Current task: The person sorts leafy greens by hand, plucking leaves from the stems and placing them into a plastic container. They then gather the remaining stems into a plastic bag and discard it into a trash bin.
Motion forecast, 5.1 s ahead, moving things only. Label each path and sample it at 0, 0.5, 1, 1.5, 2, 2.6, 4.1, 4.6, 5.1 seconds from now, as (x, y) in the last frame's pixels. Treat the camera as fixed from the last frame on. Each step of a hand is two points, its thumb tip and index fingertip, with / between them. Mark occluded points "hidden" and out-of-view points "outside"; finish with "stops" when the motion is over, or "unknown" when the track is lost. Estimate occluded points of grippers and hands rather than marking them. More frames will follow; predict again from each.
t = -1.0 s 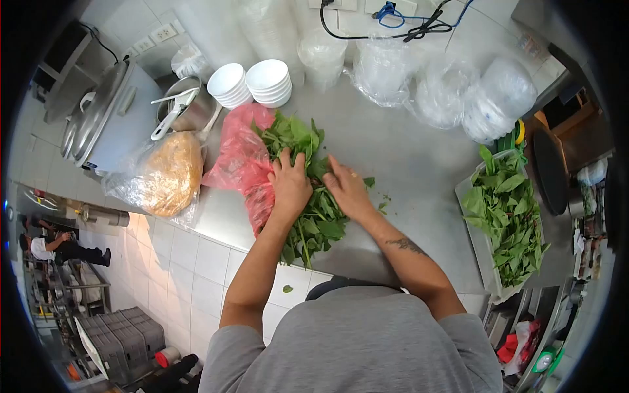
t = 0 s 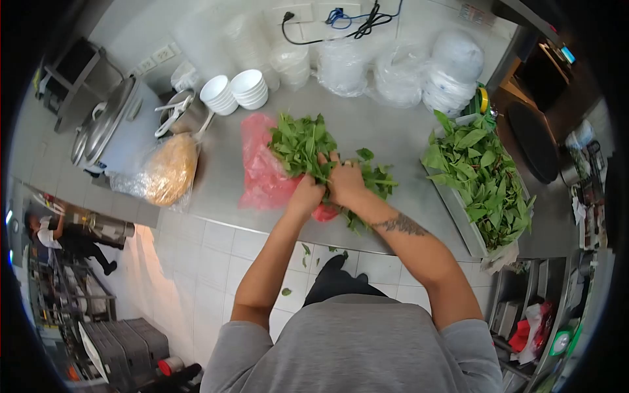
pink plastic bag: (265, 177) (279, 172) (289, 187) (322, 192) (406, 365) outside hidden hidden hidden
bunch of leafy green stems: (322, 165) (316, 159) (340, 166) (351, 157) (456, 352) outside hidden hidden hidden
left hand: (325, 185)/(328, 171) (280, 129)/(263, 121) (317, 184)/(332, 143) (343, 146)/(343, 132) (466, 343)/(485, 326) outside unknown
right hand: (335, 193)/(321, 153) (334, 183)/(312, 163) (339, 177)/(326, 153) (341, 146)/(349, 134) (467, 338)/(493, 333) unknown

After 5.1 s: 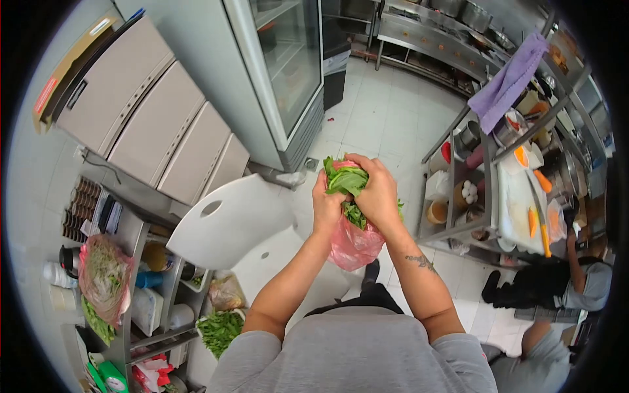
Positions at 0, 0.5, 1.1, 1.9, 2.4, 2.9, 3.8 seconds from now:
pink plastic bag: (355, 242) (422, 130) (360, 29) (313, 29) (318, 65) (318, 25) hidden
bunch of leafy green stems: (349, 189) (417, 87) (354, 6) (309, 17) (310, 25) (310, 25) hidden
black trash bin swing lid: (335, 44) (335, 44) (335, 44) (299, 25) (295, 40) (298, 23) hidden
left hand: (348, 191)/(342, 166) (416, 93)/(409, 79) (354, 11)/(350, 4) (306, 19)/(299, 18) (326, 57)/(323, 62) (307, 25)/(306, 23) (369, 132)/(361, 135)
right hand: (352, 183)/(351, 157) (417, 86)/(415, 71) (355, 8)/(353, 1) (307, 22)/(301, 18) (317, 31)/(313, 31) (312, 8)/(310, 8) (392, 80)/(389, 79)

